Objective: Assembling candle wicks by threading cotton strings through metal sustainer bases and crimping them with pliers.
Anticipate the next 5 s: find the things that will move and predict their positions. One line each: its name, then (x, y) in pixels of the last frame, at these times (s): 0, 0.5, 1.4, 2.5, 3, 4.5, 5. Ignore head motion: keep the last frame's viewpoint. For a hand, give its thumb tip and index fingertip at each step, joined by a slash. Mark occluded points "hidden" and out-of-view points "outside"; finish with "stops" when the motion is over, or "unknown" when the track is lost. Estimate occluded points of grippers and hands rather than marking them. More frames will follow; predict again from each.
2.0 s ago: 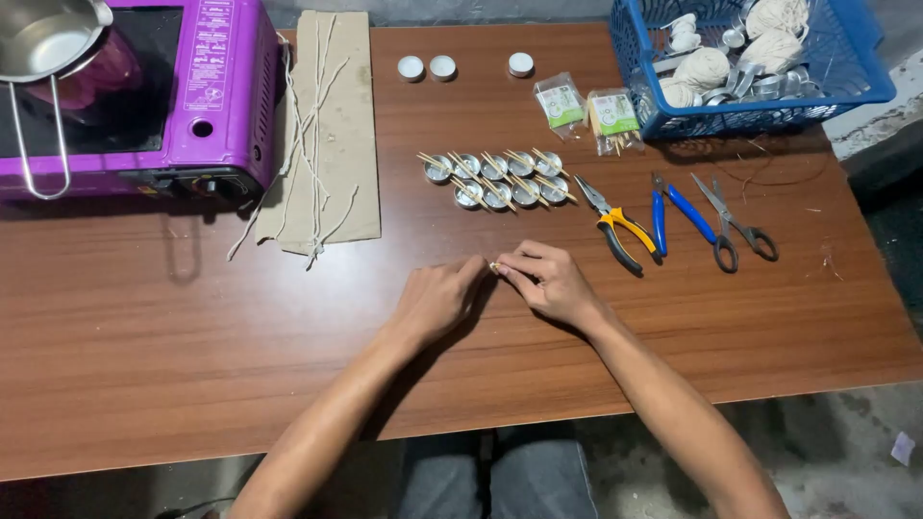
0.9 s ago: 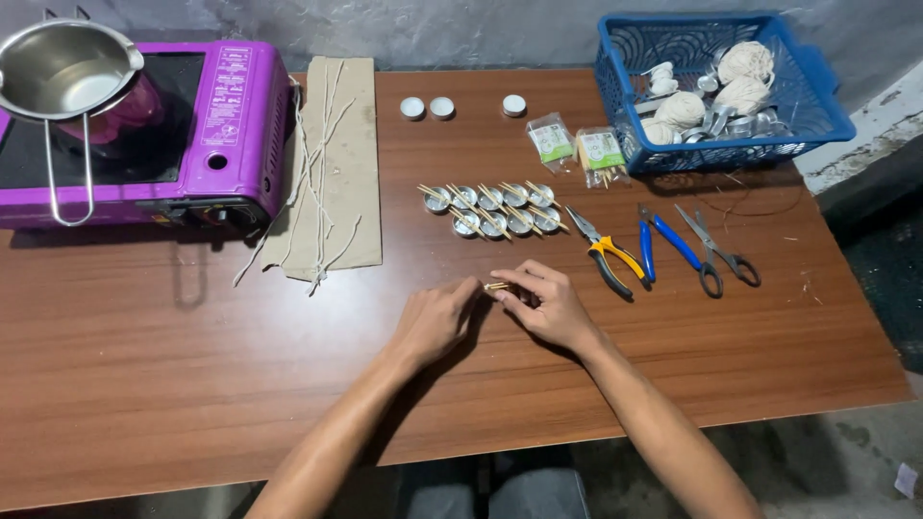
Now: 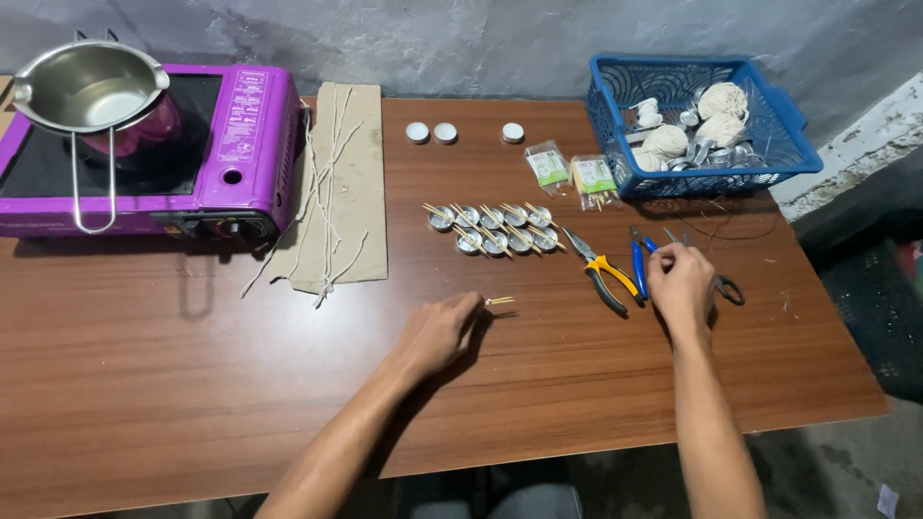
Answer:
toothpick pair clamping a wick: (496, 301) (477, 274) (487, 291) stops
left hand: (476, 313)/(475, 317) (467, 295)/(467, 294) (480, 308)/(479, 310) (475, 306)/(473, 312) (474, 306)/(474, 317) (471, 311)/(472, 314) (477, 318)/(474, 313)
right hand: (656, 258)/(658, 259) (513, 271)/(503, 271) (501, 297)/(492, 285) (495, 301)/(487, 292) (493, 303)/(486, 298) stops

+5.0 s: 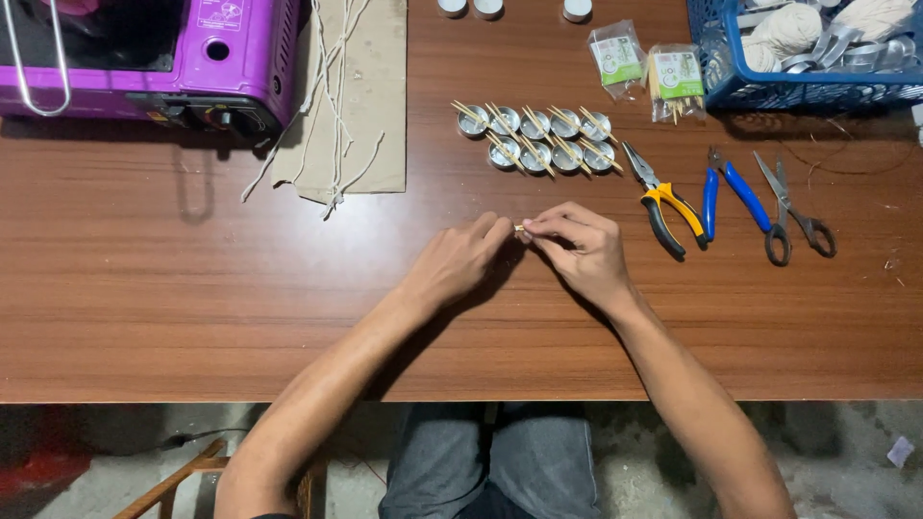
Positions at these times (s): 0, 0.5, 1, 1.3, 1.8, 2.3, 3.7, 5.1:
thin copper wire piece: hidden hidden hidden hidden (527, 298) hidden (509, 316) (514, 294)
left hand: (504, 250)/(501, 244) (503, 244)/(500, 244) (501, 247)/(498, 245) (500, 242)/(500, 244) (504, 246)/(504, 244) (502, 241)/(505, 246) (511, 243)/(503, 256) (506, 231)/(502, 252)
right hand: (525, 231)/(522, 232) (534, 232)/(522, 218) (539, 230)/(528, 214) (534, 234)/(525, 220) (532, 233)/(526, 218) (539, 233)/(524, 214) (534, 240)/(528, 220) (528, 232)/(525, 233)

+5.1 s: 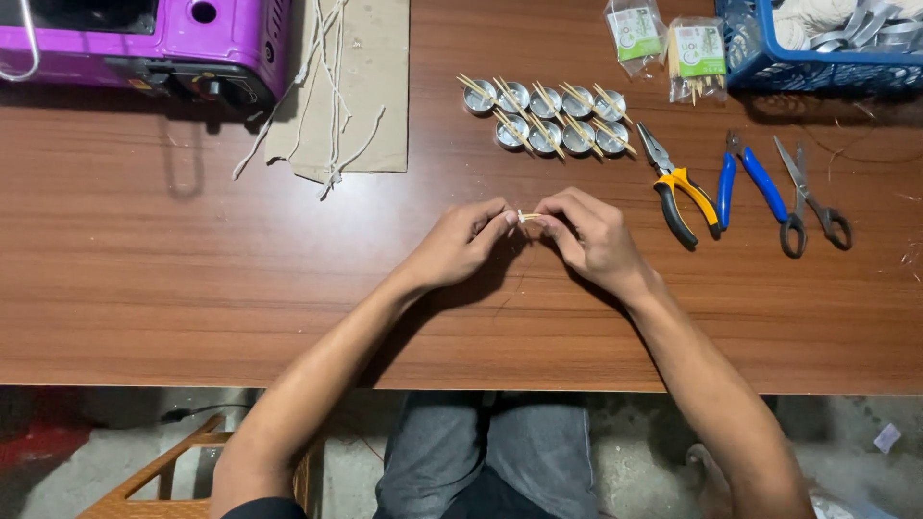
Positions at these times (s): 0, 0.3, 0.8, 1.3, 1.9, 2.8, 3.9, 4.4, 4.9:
toothpick pair clamping a wick: (526, 216) (526, 213) (527, 214) (525, 215) (524, 216) (525, 217) (536, 225) (534, 232) (518, 197)
left hand: (513, 215)/(508, 237) (510, 211)/(509, 233) (509, 210)/(514, 231) (512, 208)/(518, 231) (511, 212)/(514, 233) (509, 214)/(510, 234) (518, 219)/(509, 244) (516, 229)/(511, 250) (502, 200)/(507, 221)
right hand: (536, 217)/(532, 217) (534, 217)/(535, 211) (536, 218)/(534, 212) (536, 220)/(532, 213) (539, 224)/(531, 219) (539, 222)/(533, 219) (557, 227)/(530, 207) (539, 223)/(537, 202) (533, 227)/(528, 219)

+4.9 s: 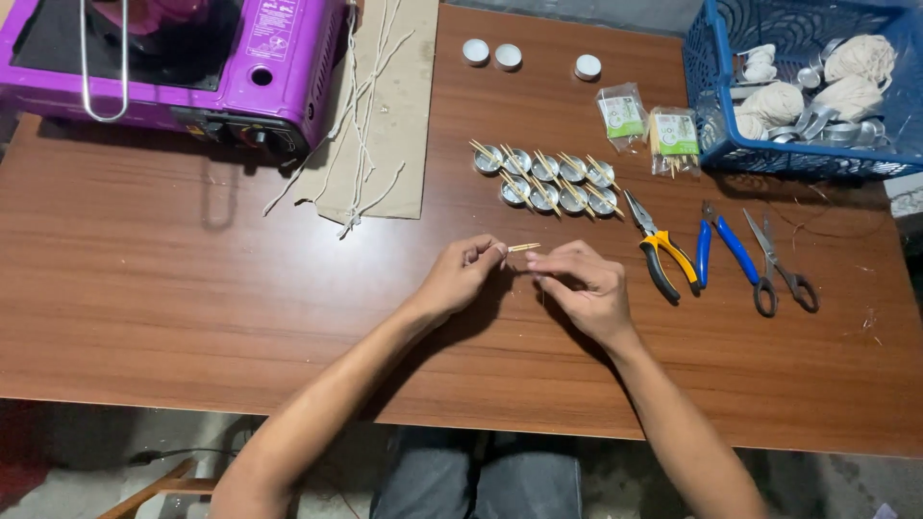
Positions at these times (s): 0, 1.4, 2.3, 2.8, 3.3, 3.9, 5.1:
toothpick pair clamping a wick: (521, 248) (531, 263) (531, 262) (529, 260) (532, 269) (536, 272) (529, 267)
blue-handled wire cutters: (717, 241) (717, 241) (725, 249) (608, 300) (586, 279) (590, 279) (577, 276)
left hand: (506, 250)/(510, 269) (511, 261)/(514, 281) (513, 260)/(515, 285) (507, 259)/(511, 275) (512, 267)/(508, 282) stops
right hand: (534, 275)/(530, 267) (648, 265)/(678, 251) (722, 258)/(732, 259) (604, 299)/(628, 303) (578, 284)/(609, 293) (577, 285)/(606, 291) (566, 282)/(596, 289)

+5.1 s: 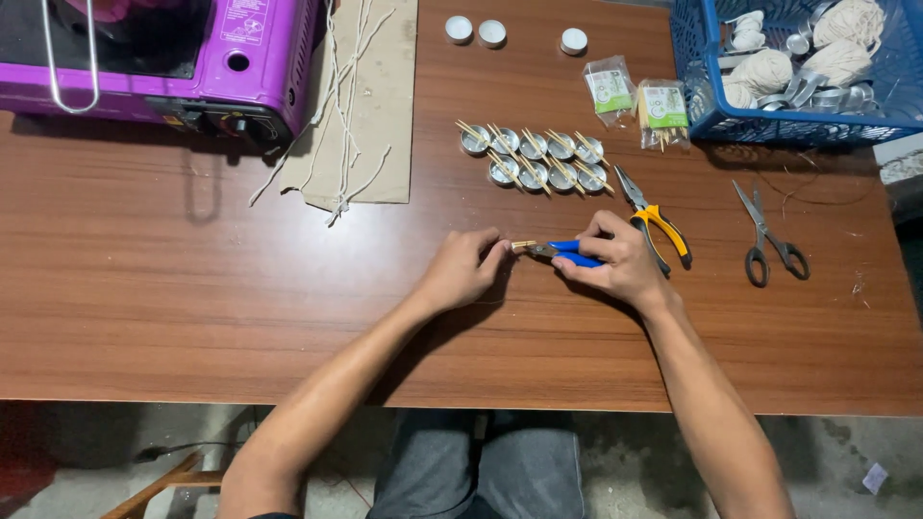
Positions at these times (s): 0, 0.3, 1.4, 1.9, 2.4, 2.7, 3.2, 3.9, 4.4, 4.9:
toothpick pair clamping a wick: (521, 245) (518, 238) (499, 203) (499, 204) (507, 210) (506, 207) (509, 209) (519, 233) (520, 244) (531, 262)
blue-handled wire cutters: (567, 251) (560, 249) (708, 215) stops
yellow and black needle-nose pliers: (648, 215) (648, 215) (648, 215) (648, 215) (648, 215) (648, 215) (648, 215) (649, 215) (668, 213) (575, 255)
left hand: (506, 243)/(499, 260) (505, 240)/(499, 256) (488, 212)/(499, 227) (487, 212)/(498, 227) (491, 218)/(500, 233) (489, 215)/(499, 230) (492, 215)/(499, 236) (496, 234)/(497, 249) (502, 240)/(501, 260) (513, 258)/(509, 276)
right hand: (558, 259)/(588, 265) (555, 256)/(583, 260) (703, 225)/(716, 234) (703, 210)/(709, 209) (559, 233)/(562, 233) (703, 203)/(702, 201) (775, 208)/(770, 213) (633, 240)/(672, 224) (672, 237)/(668, 246) (541, 277)/(561, 271)

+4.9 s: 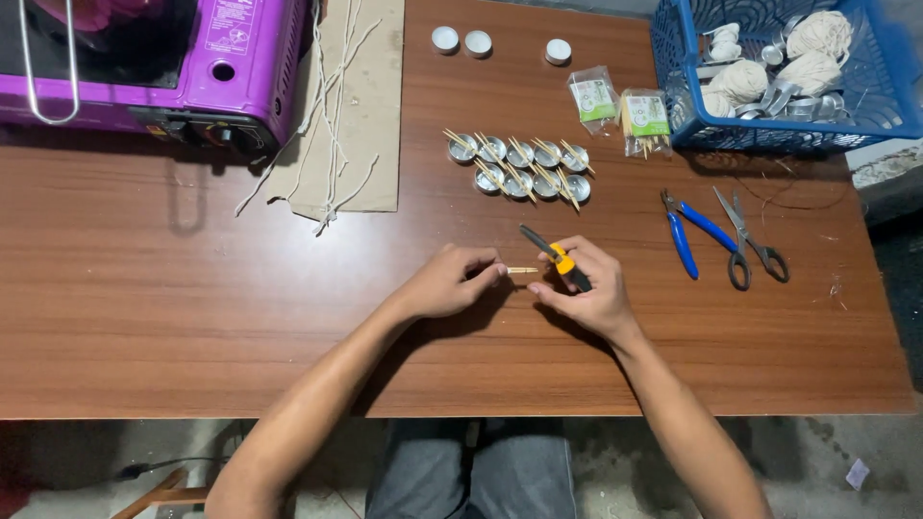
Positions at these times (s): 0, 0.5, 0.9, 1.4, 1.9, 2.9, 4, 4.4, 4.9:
toothpick pair clamping a wick: (519, 270) (518, 275) (518, 279) (517, 265) (516, 265) (517, 265) (516, 263) (517, 263) (506, 254)
yellow and black needle-nose pliers: (562, 262) (539, 280) (528, 300) (550, 277) (596, 201) (597, 194) (596, 191) (596, 191) (610, 229)
left hand: (500, 266)/(497, 285) (503, 274)/(491, 295) (506, 273)/(494, 295) (500, 261)/(492, 286) (499, 262)/(498, 283) (497, 262)/(496, 282) (498, 260)/(495, 282) (500, 259)/(497, 281) (489, 251)/(486, 272)
right hand: (529, 285)/(549, 279) (523, 281)/(556, 297) (523, 311)/(543, 298) (536, 283)/(560, 286) (575, 216)/(606, 236) (589, 209)/(605, 228) (588, 210)/(605, 228) (590, 207)/(607, 231) (605, 241)/(597, 252)

